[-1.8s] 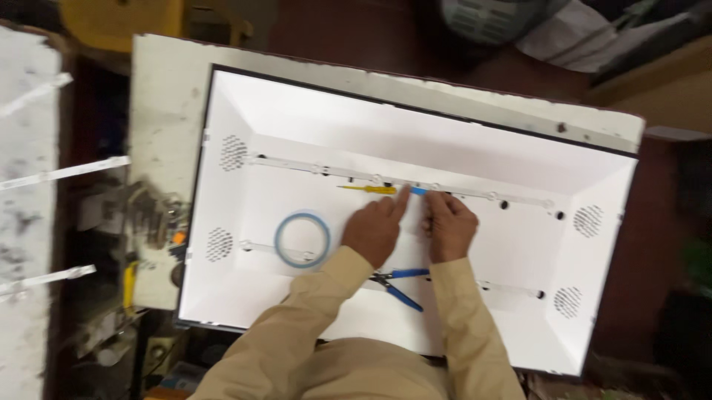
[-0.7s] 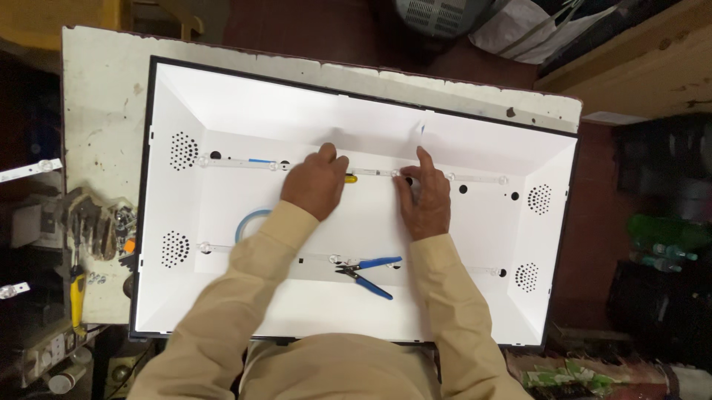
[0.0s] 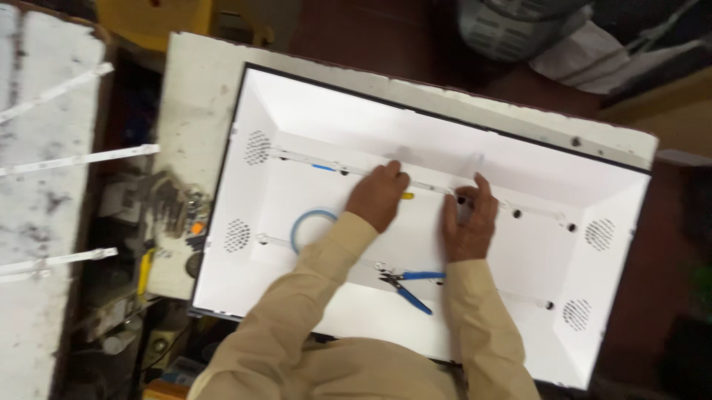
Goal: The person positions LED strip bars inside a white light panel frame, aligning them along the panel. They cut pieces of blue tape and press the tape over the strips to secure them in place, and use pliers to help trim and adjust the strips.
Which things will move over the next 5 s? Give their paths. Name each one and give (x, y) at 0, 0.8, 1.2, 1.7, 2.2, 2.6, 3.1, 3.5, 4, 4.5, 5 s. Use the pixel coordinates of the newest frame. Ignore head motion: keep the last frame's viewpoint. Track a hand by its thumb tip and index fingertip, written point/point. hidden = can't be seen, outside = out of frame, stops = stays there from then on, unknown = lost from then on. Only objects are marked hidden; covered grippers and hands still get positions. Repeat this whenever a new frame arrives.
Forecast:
left hand: (398, 189)/(404, 184) (404, 185)/(399, 186) (403, 185)/(398, 184) (402, 184)/(398, 184) (402, 185)/(398, 184) (404, 183)/(399, 184) (405, 183)/(399, 184) (407, 185)/(402, 184) (407, 187)/(402, 180) (407, 189)/(406, 183) (312, 274)/(306, 257)
right hand: (450, 199)/(475, 175) (447, 197)/(443, 197) (448, 197)/(443, 198) (446, 196)/(442, 197) (438, 193)/(436, 199) (435, 192)/(436, 201) (433, 195)/(442, 204) (432, 192)/(439, 203) (444, 197)/(448, 208) (441, 201)/(443, 215) (437, 288)/(443, 285)

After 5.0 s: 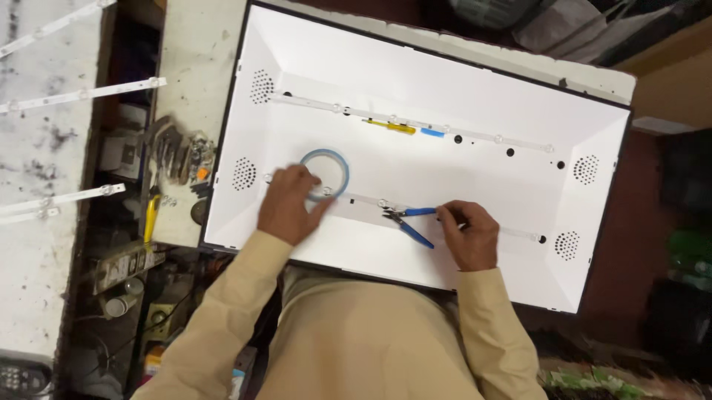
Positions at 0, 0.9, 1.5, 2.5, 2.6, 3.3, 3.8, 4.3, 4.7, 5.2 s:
blue tape roll: (324, 174) (357, 196) (423, 232) (393, 260) (398, 259) (399, 246) (399, 247) (398, 249) (394, 252) (391, 251)
blue-handled cutting pliers: (407, 220) (407, 220) (407, 220) (407, 220) (412, 228) (435, 241) (437, 241) (434, 242) (427, 243) (413, 237)
left hand: (323, 196)/(317, 180) (345, 233)/(357, 221) (432, 255)/(423, 255) (417, 287)/(430, 232) (419, 287)/(433, 228) (415, 286)/(437, 222) (413, 288)/(438, 223) (411, 289)/(438, 225) (405, 291)/(432, 230) (401, 288)/(430, 205)
right hand: (441, 208)/(446, 206) (390, 210)/(388, 195) (464, 240)/(466, 236) (421, 250)/(436, 204) (417, 251)/(424, 212) (435, 261)/(433, 233) (433, 260)/(428, 232) (430, 261)/(431, 240) (420, 260)/(435, 246) (416, 259)/(419, 224)

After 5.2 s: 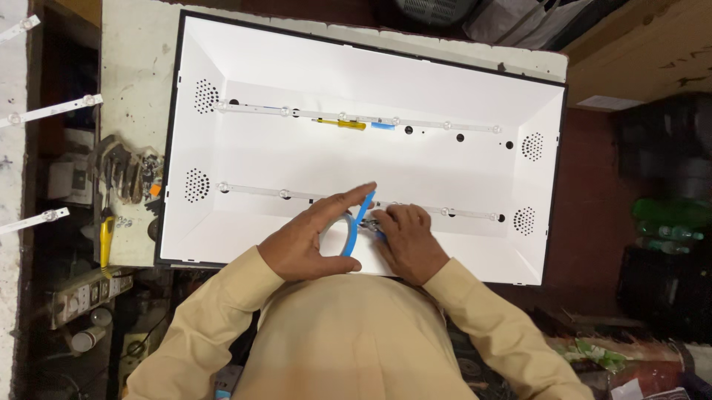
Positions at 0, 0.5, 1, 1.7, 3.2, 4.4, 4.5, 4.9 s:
blue tape roll: (344, 238) (351, 257) (361, 262) (310, 174) (299, 167) stops
blue-handled cutting pliers: (376, 228) (397, 233) stops
short piece of blue tape: (366, 202) (373, 216) (385, 215) (489, 153) (481, 145) (477, 143) stops
left hand: (354, 272)/(372, 186) (356, 289)/(378, 198) (373, 293)/(398, 208) (330, 190)/(342, 115) (467, 168)/(487, 125) (463, 168)/(482, 128) (462, 169)/(482, 128) (465, 157)/(485, 122)
right hand: (376, 246)/(374, 211) (384, 219)/(382, 217) (421, 197)/(404, 206) (514, 151)/(507, 154) (507, 134)/(500, 141) (500, 129)/(501, 137) (505, 127)/(525, 135) (486, 123)/(507, 134)

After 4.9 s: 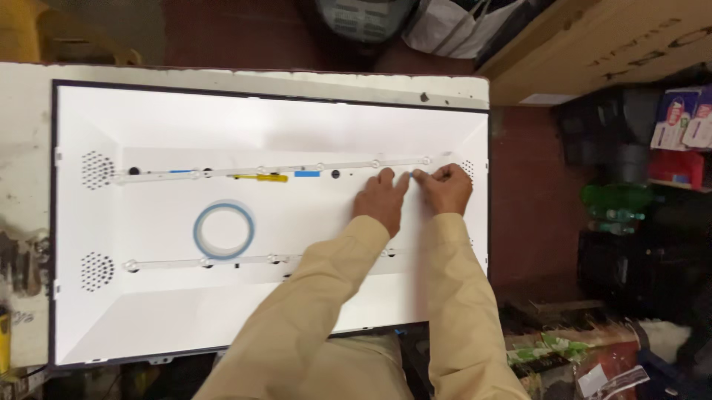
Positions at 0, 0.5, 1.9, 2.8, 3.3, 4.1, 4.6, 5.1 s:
left hand: (394, 205)/(410, 168) (388, 215)/(395, 170) (389, 207)/(412, 173) stops
right hand: (412, 167)/(433, 177) (426, 170)/(435, 176) (434, 175)/(434, 178) (439, 169)/(439, 173) (430, 175)/(432, 176) (435, 183)/(436, 172) (431, 183)/(436, 179) (429, 179)/(432, 170)

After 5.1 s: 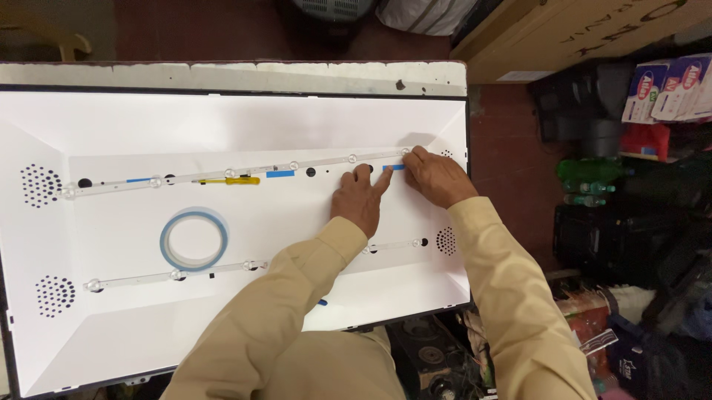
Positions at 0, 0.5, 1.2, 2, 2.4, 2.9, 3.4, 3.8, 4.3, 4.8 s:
left hand: (371, 199)/(391, 162) (376, 208)/(391, 162) (272, 220)/(267, 198) (280, 219)/(280, 175) (280, 213)/(280, 174) (275, 212)/(279, 173) (274, 211)/(279, 173) (274, 212)/(279, 175) (278, 213)/(278, 173) (279, 215)/(278, 175)
right hand: (407, 172)/(409, 162) (406, 174)/(408, 165) (557, 204)/(561, 208) (293, 176)/(294, 172) (292, 174)/(293, 170) (296, 178)/(292, 168) (287, 180)/(287, 172) (291, 171)/(292, 163) (289, 181)/(286, 172) (296, 169)/(297, 162)

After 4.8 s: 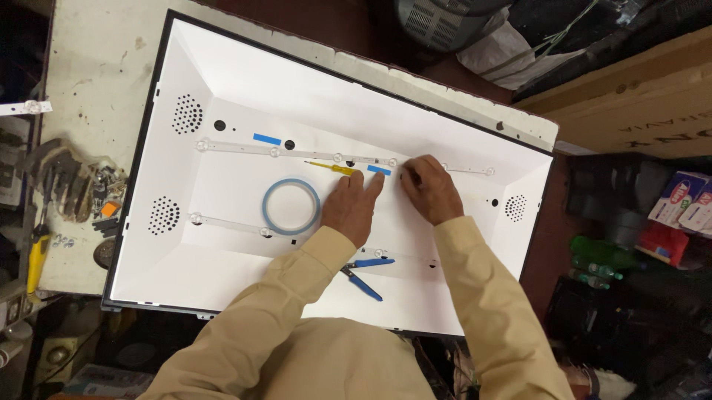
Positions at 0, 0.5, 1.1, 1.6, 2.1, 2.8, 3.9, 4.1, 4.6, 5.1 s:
short piece of blue tape: (379, 170) (379, 170) (379, 170) (379, 170) (379, 170) (380, 171) (406, 158) (519, 190) hidden hidden
left hand: (366, 208)/(379, 173) (366, 211)/(380, 173) (367, 210)/(379, 172) (366, 211)/(380, 173) (368, 211)/(381, 174) (371, 214)/(375, 167) (372, 213)/(366, 163) (360, 216)/(358, 179) (238, 149)/(242, 127) (232, 128)/(243, 114)
right hand: (400, 173)/(402, 167) (391, 180)/(394, 176) (388, 179)/(390, 172) (395, 180)/(394, 172) (388, 180)/(390, 171) (388, 177)/(392, 169) (418, 160)/(421, 152) (542, 186)/(526, 187) (514, 195)/(520, 188) (296, 147)/(297, 137)

